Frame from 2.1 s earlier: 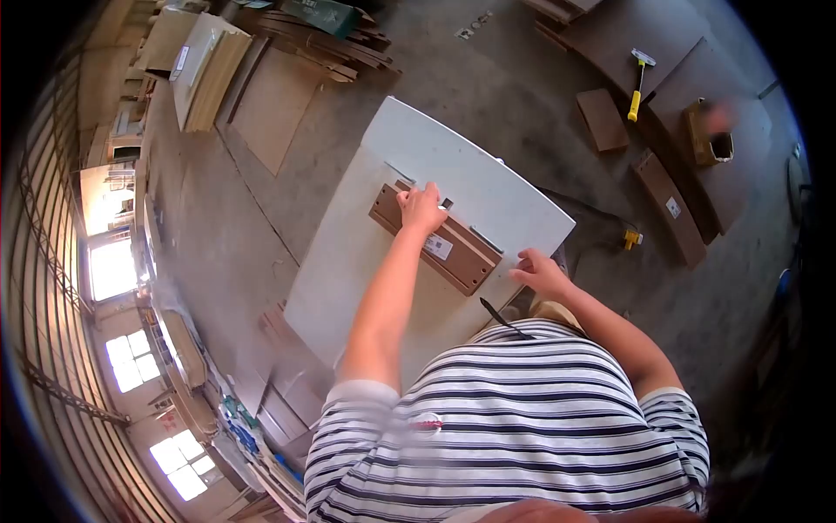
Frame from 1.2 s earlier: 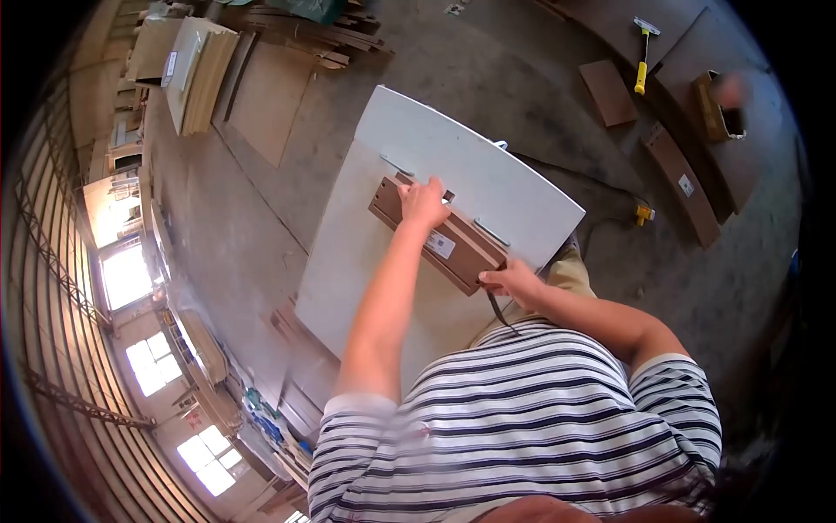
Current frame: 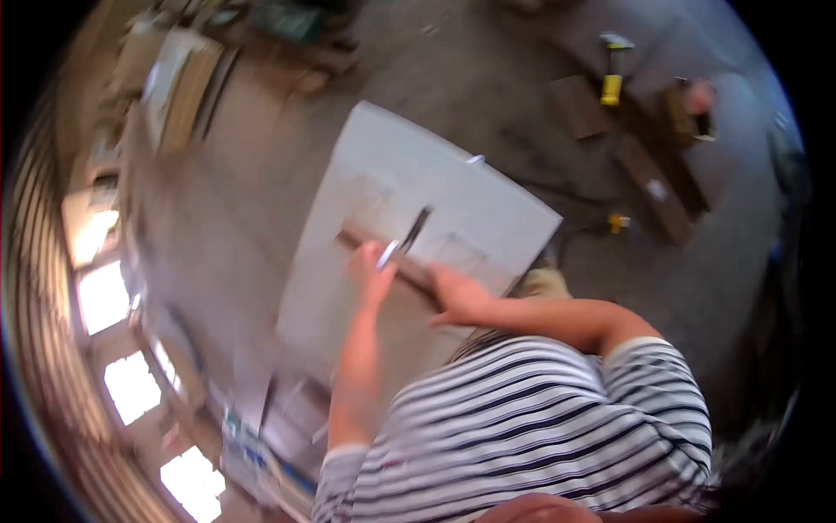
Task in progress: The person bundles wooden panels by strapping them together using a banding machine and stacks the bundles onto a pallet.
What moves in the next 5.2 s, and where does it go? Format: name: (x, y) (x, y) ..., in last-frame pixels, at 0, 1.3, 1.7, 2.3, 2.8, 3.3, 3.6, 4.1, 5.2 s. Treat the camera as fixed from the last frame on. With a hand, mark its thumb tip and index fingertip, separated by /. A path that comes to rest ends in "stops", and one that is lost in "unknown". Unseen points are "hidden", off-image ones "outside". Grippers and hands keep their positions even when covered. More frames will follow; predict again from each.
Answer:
small strapped bundle of narrow brown panels: (401, 264) (400, 361) (401, 424) (394, 436) (349, 462) (347, 467) (354, 468) stops
left hand: (386, 265)/(378, 252) (448, 416)/(440, 381) (432, 459)/(430, 436) (408, 462)/(411, 444) (353, 478)/(356, 474) (345, 479)/(350, 476) (354, 482)/(356, 478) (427, 490)/(432, 490) (418, 501)/(422, 488)
right hand: (436, 322)/(436, 269) (438, 416)/(412, 384) (417, 461)/(402, 437) (397, 431)/(385, 412) (425, 351)/(399, 340) (412, 368)/(395, 348) (407, 367)/(392, 347) (397, 369)/(386, 346) (364, 471)/(346, 465)

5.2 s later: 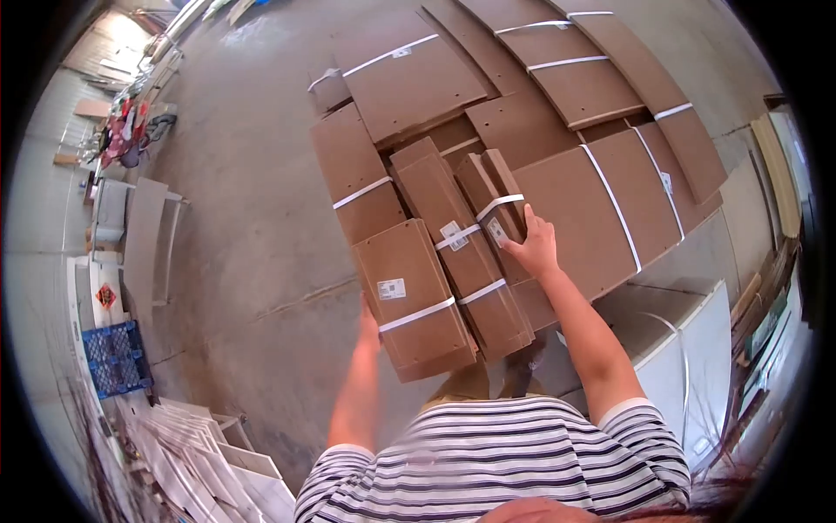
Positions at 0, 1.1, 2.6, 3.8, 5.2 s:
small strapped bundle of narrow brown panels: (498, 209) (533, 87) hidden hidden hidden
left hand: (360, 295)/(380, 292) (360, 297)/(380, 294) (642, 484)/(659, 474) (654, 495)/(662, 491) (647, 491)/(670, 475)
right hand: (505, 244)/(530, 206) (525, 165)/(528, 145) (587, 517)/(589, 512) (589, 520)/(581, 519) outside/(649, 522)

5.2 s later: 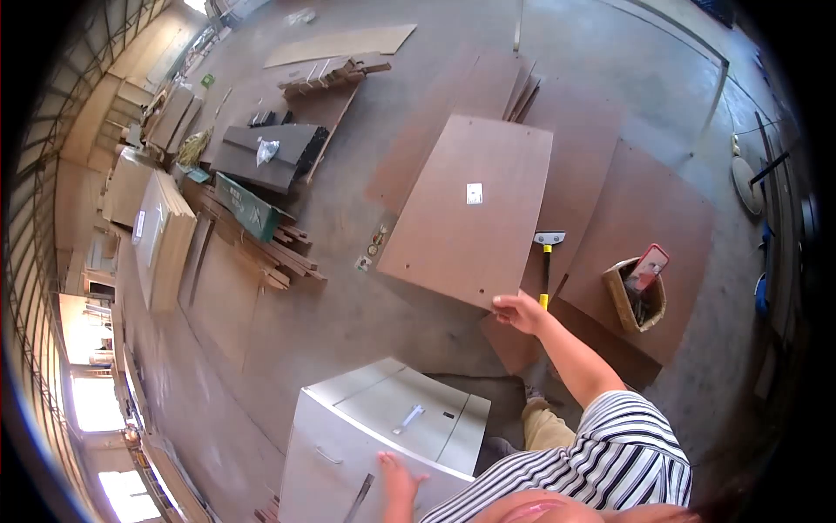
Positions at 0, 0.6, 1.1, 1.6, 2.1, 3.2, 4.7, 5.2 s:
short wide brown panel with label: (470, 207) (483, 413) (350, 515) outside (337, 505) stops
narrow brown panel with label: (486, 92) (486, 92) (486, 92) (486, 92) (486, 92) (452, 140) (525, 202) (566, 160)
long wide plain brown panel: (415, 137) (415, 137) (415, 137) (415, 137) (415, 137) (415, 137) (415, 137) (447, 147)
left hand: (429, 475)/(387, 453) (437, 441)/(446, 429) outside outside outside (417, 465)/(374, 455) stops
right hand: (498, 299)/(496, 290) (558, 471)/(537, 442) outside outside (457, 495)/(460, 492) (458, 211)/(462, 215) (531, 257)/(540, 266) (451, 217)/(449, 222)

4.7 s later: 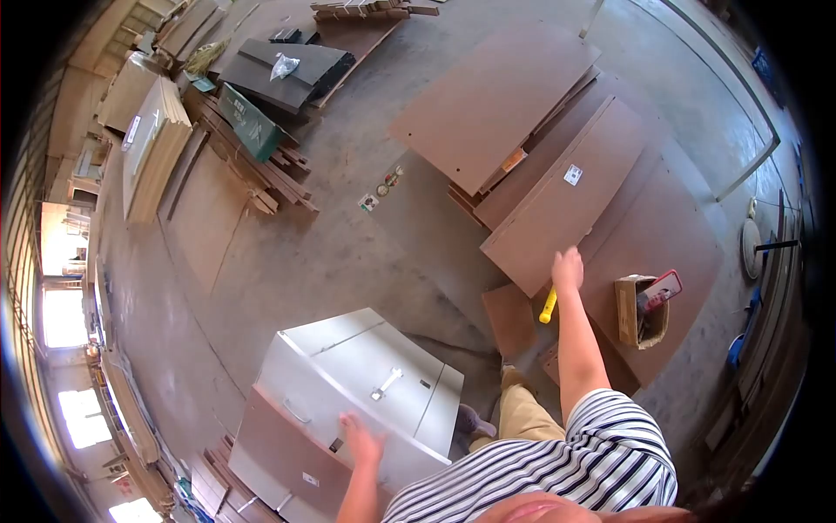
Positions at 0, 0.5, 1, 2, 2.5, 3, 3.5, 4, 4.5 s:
narrow brown panel with label: (571, 187) (575, 212) stops
long wide plain brown panel: (494, 107) (493, 104) (542, 161) (521, 348) (499, 369) (463, 388) (354, 428) (285, 519) outside
right hand: (557, 244)/(562, 256) (481, 179)/(476, 182) (567, 279)/(559, 279) (553, 424)/(543, 415) (565, 379)/(555, 377) (538, 410)/(544, 393) (427, 481)/(419, 447) (318, 514)/(308, 502) (317, 515)/(316, 510)

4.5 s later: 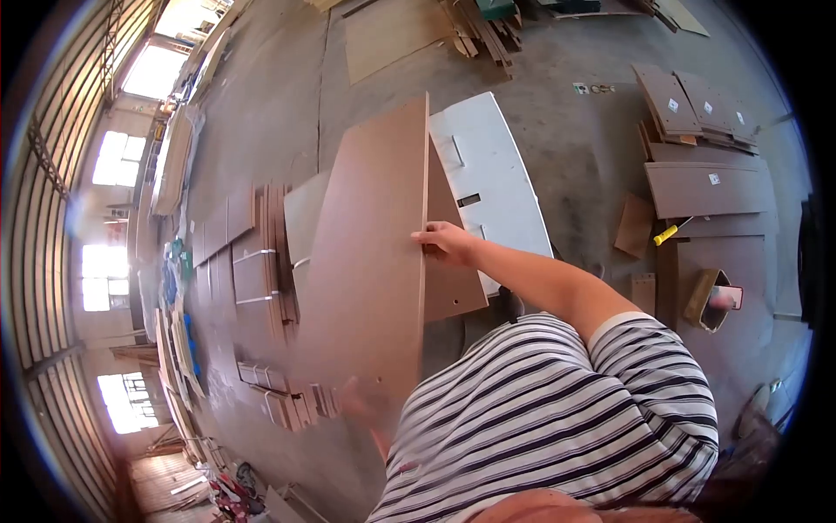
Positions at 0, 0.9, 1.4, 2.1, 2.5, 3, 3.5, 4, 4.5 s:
short wide brown panel with label: (447, 268) (447, 251) (482, 253) (574, 206) (499, 211) (396, 242) (419, 246) (417, 240) (417, 235)
long wide plain brown panel: (366, 255) (373, 249) (381, 245) (405, 233) (396, 228) (386, 123) stops
left hand: (353, 380)/(360, 362) (344, 369)/(343, 352) (362, 366)/(360, 346) (415, 347)/(418, 341) (449, 348)/(455, 348) (389, 334)/(395, 325) (385, 340)/(369, 344) (394, 332)/(385, 330) (396, 329)/(389, 326)
right hand: (417, 240)/(415, 238) (466, 290)/(468, 289) (558, 267)/(544, 256) (698, 282)/(674, 253) (626, 264)/(602, 241) (468, 298)/(461, 293) (522, 312)/(530, 311) (499, 307)/(509, 313) (495, 305)/(505, 310)

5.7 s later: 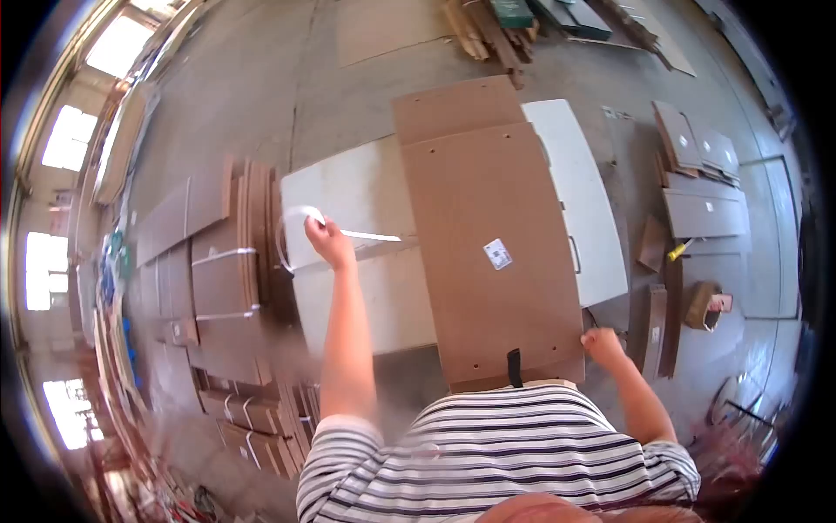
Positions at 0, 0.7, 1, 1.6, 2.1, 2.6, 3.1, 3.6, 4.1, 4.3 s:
short wide brown panel with label: (496, 251) (496, 251) (496, 251) (485, 251) (489, 247) (490, 242) (488, 239) (488, 239) (490, 238) (485, 212)
long wide plain brown panel: (457, 109) (457, 109) (457, 109) (457, 109) (464, 99) (462, 106) (450, 109) (451, 106) (462, 101) (488, 331)
white plastic strap: (311, 216) (495, 202) (511, 192) (477, 284) (490, 212) (490, 212) (490, 212) (490, 212) (484, 199) (477, 170)
left hand: (336, 225)/(326, 217) (257, 290)/(222, 247) (224, 294)/(170, 264) (453, 365)/(439, 359) (457, 364)/(444, 364) (457, 360)/(444, 360) (449, 368)/(457, 365) (449, 369)/(451, 363) (437, 364)/(435, 366) (429, 334)/(428, 339)
right hand: (583, 331)/(584, 333) (644, 187)/(642, 184) (654, 189)/(645, 188) (580, 208)/(577, 202) (578, 323)/(571, 333) (580, 320)/(572, 325) (578, 312)/(569, 314) (582, 320)/(570, 323) (584, 326)/(576, 329) (582, 300)/(575, 305)

